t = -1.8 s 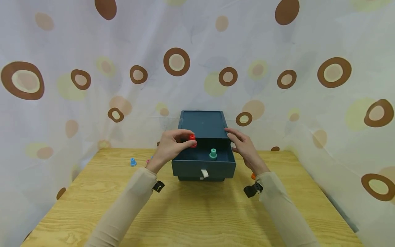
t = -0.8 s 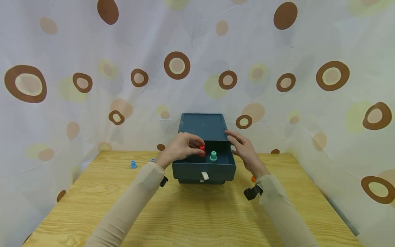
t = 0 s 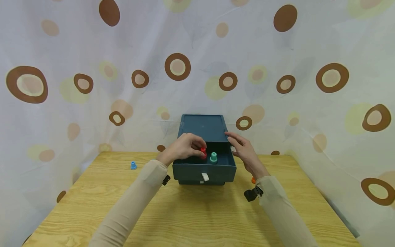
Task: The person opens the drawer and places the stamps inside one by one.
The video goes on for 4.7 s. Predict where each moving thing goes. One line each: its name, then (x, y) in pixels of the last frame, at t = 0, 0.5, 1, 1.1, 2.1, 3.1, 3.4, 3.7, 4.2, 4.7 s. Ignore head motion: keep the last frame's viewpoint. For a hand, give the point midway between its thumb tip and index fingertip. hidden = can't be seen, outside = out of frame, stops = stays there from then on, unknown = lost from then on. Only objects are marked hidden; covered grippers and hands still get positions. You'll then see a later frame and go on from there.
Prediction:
left hand: (210, 151) (210, 151) (207, 146) (206, 144) (186, 140) (165, 149) (158, 153) (154, 155) (149, 155) (142, 155)

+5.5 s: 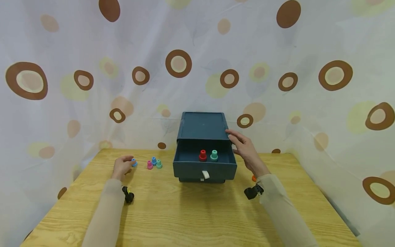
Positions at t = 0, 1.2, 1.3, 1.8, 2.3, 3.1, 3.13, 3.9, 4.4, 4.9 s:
light blue stamp: (134, 163) (135, 161) (135, 161) (138, 154) (144, 149) (153, 143) (154, 143) (164, 143) (168, 140) (182, 142)
left hand: (141, 157) (143, 156) (143, 155) (147, 149) (152, 145) (162, 140) (162, 140) (172, 138) (176, 137) (188, 139)

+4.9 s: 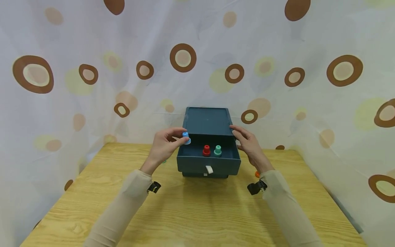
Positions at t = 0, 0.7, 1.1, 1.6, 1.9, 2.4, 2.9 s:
light blue stamp: (186, 138) (193, 143) (195, 145) (195, 148) stops
left hand: (192, 135) (200, 140) (202, 143) (203, 145) (203, 145) (203, 144) (200, 139)

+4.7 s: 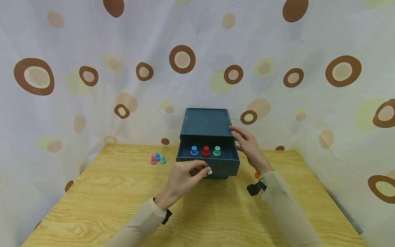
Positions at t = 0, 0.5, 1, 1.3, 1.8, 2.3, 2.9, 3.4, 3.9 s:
dark blue top drawer with white tab: (208, 165) (208, 165) (209, 164) (209, 163) (209, 162) (209, 157) (208, 151) (208, 146) (207, 143)
left hand: (214, 168) (216, 172) (216, 170) (216, 170) (216, 168) (216, 163) (215, 155) (215, 149) (215, 147)

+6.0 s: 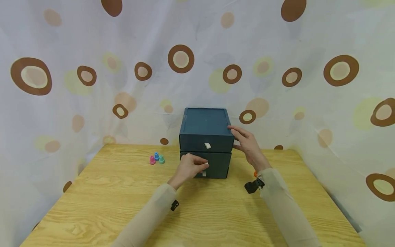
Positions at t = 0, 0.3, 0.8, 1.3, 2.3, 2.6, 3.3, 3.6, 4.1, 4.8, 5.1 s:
dark blue middle drawer with white tab: (206, 161) (205, 164) (206, 168) (206, 172) (206, 176) stops
left hand: (213, 162) (212, 166) (212, 172) (213, 177) (213, 182) (213, 183) (207, 179) (202, 175) (189, 165) (177, 153) (175, 149)

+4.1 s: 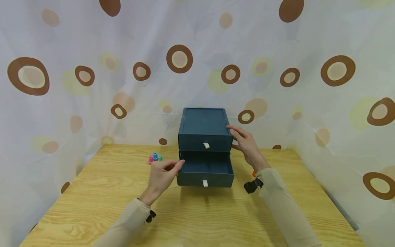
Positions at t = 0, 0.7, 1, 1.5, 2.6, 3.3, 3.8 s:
left hand: (188, 165) (176, 153) (174, 150) (169, 150) (167, 153) (169, 160) (168, 159)

